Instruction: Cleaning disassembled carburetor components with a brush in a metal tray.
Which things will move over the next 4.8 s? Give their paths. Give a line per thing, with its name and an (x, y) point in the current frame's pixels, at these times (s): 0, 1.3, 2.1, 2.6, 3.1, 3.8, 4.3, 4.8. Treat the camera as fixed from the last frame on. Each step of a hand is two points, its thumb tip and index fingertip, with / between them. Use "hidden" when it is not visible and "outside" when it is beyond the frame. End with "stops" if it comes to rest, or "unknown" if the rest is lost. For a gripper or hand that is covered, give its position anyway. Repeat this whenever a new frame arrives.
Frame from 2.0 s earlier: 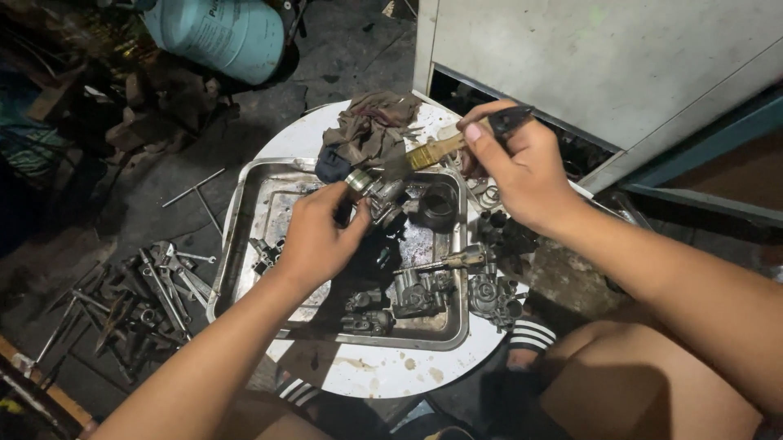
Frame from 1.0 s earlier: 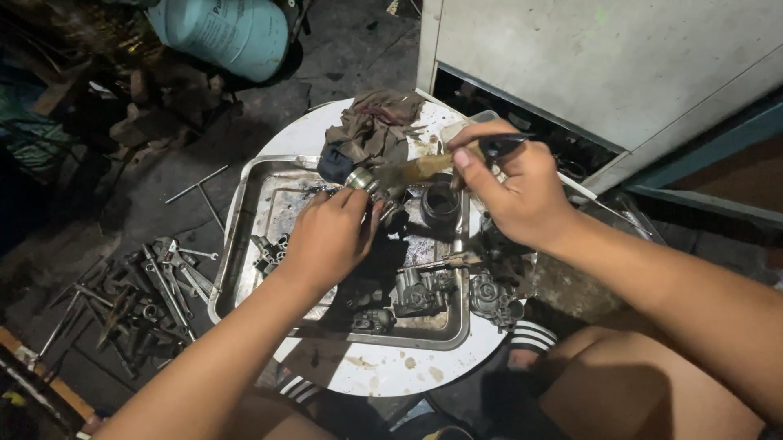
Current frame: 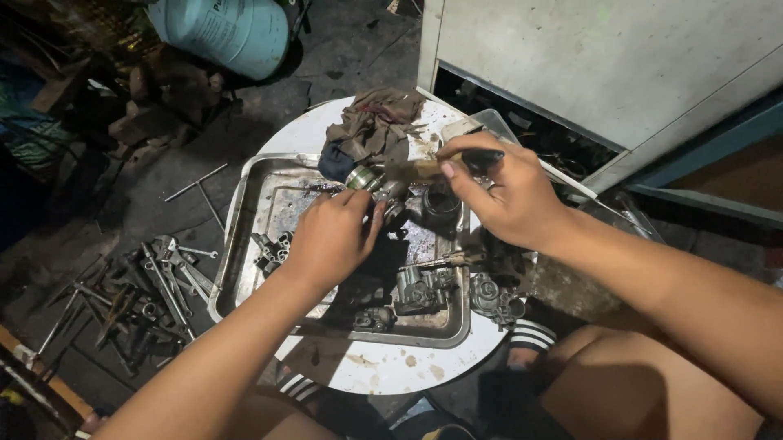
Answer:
wooden paintbrush with black handle tip: (434, 169) (445, 138) (412, 178) (411, 174) (416, 156) (454, 136) (440, 157) (446, 157)
small metal carburetor piece: (390, 205) (389, 206) (413, 210) (411, 205) (407, 197) (378, 201) stops
left hand: (378, 213)/(365, 215) (380, 219)/(374, 213) (396, 224)/(404, 209) (401, 221)/(404, 200) (404, 206)/(412, 202) (368, 196)/(370, 205) (366, 195)/(373, 203) (371, 204)/(383, 210)
right hand: (448, 162)/(440, 150) (463, 143)/(453, 132) (430, 214)/(418, 177) (425, 223)/(421, 173) (410, 209)/(425, 162) (482, 117)/(463, 115) (457, 143)/(449, 140) (462, 145)/(450, 141)

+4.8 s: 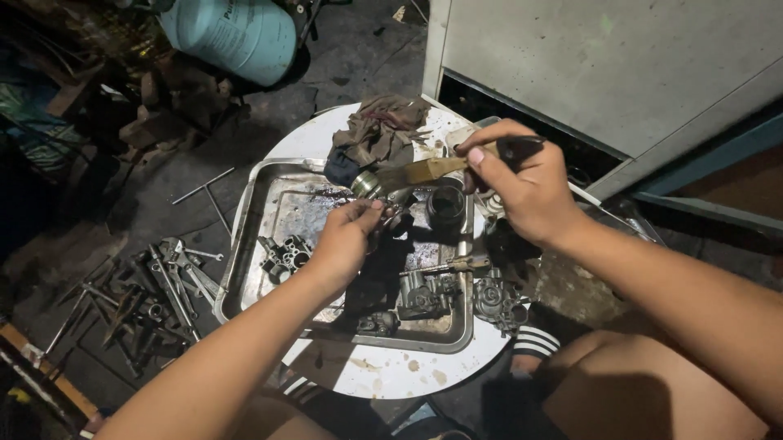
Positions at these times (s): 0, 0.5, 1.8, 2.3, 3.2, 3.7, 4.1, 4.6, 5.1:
wooden paintbrush with black handle tip: (453, 165) (481, 137) (447, 173) (446, 163) stops
left hand: (378, 209)/(389, 216) (384, 223)/(378, 223) (385, 223)/(384, 210) (377, 199)/(381, 207) (382, 209)/(381, 225) (375, 201)/(380, 215) (378, 202)/(380, 215) stops
right hand: (468, 153)/(457, 149) (508, 113)/(493, 120) (462, 160)/(454, 162) (469, 144)/(456, 146) (467, 151)/(454, 150) (472, 146)/(459, 148) (467, 142)/(454, 142) (467, 146)/(451, 146) (467, 141)/(454, 139)

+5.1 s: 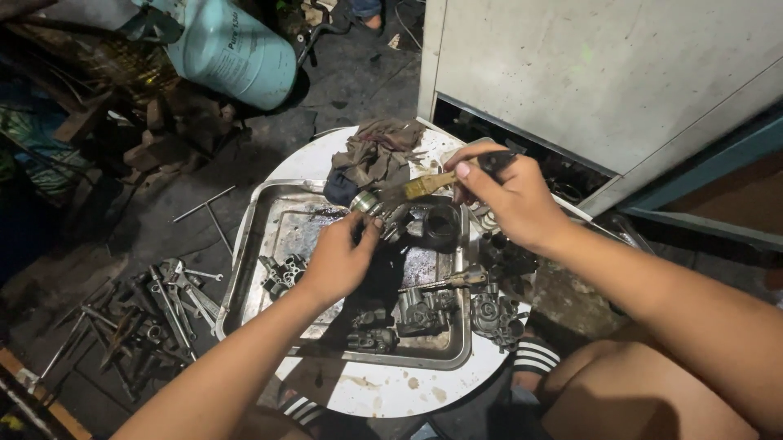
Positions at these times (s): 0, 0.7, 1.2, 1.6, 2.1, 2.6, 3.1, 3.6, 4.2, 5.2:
left hand: (377, 225)/(379, 236) (380, 239)/(376, 236) (386, 239)/(378, 236) (380, 233)/(372, 232) (380, 230)/(374, 235) (374, 222)/(376, 233) (372, 220)/(372, 231) (377, 230)/(373, 223) (376, 230)/(374, 230) (361, 214)/(370, 221)
right hand: (458, 163)/(447, 161) (462, 171)/(452, 169) (463, 171)/(452, 170) (462, 168)/(451, 168) (461, 168)/(448, 164) (458, 166)/(447, 164) (460, 167)/(449, 165) (463, 168)/(451, 166) (460, 174)/(446, 172) (456, 182)/(440, 177)

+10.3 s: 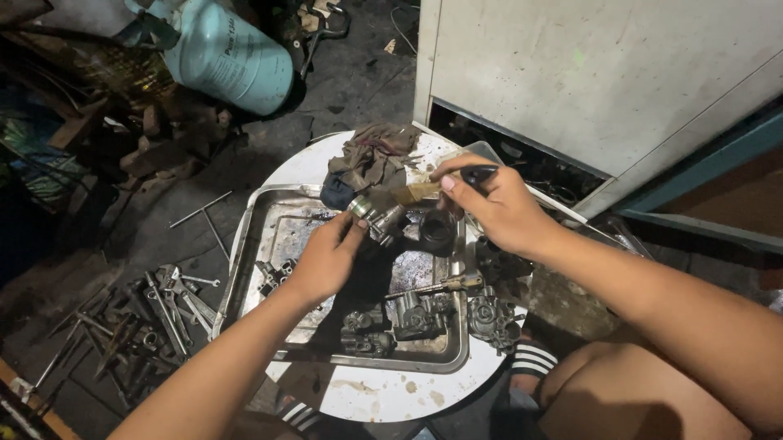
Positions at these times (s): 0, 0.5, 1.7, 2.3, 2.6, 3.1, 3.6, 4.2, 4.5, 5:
left hand: (359, 215)/(370, 229) (361, 217)/(369, 232) (367, 221)/(370, 239) (369, 224)/(372, 240) (369, 221)/(374, 240) (368, 224)/(371, 239) (369, 225)/(372, 241) (369, 230)/(374, 247) (369, 224)/(372, 240) (370, 230)/(373, 247)
right hand: (445, 177)/(432, 175) (444, 179)/(431, 177) (440, 185)/(429, 183) (442, 183)/(430, 180) (443, 185)/(430, 185) (443, 185)/(430, 181) (443, 197)/(431, 193) (441, 192)/(425, 188) (436, 201)/(423, 194) (442, 195)/(424, 191)

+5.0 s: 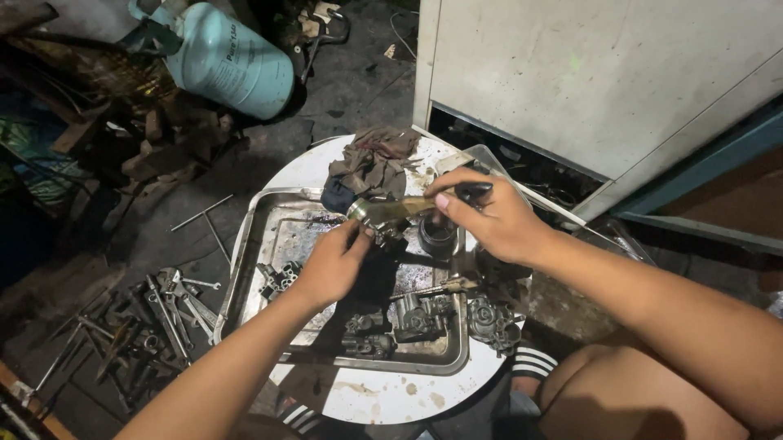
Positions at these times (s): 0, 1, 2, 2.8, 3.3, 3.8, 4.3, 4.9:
wooden paintbrush with black handle tip: (425, 203) (431, 199) (440, 191) (410, 272) stops
small metal carburetor piece: (379, 233) (379, 235) (376, 232) (351, 232) (385, 246) (402, 235) stops
left hand: (370, 232)/(373, 249) (370, 232)/(372, 240) (369, 247)/(367, 239) (345, 239)/(342, 240) (376, 256)/(381, 259) (393, 254)/(386, 253) (394, 254)/(388, 258) (314, 246)/(315, 251)
right hand: (442, 196)/(424, 193) (444, 188)/(428, 185) (458, 171)/(449, 172) (436, 296)/(428, 281) (421, 268)/(411, 248) (417, 232)/(415, 246) (415, 235)/(411, 242) (418, 243)/(416, 233)

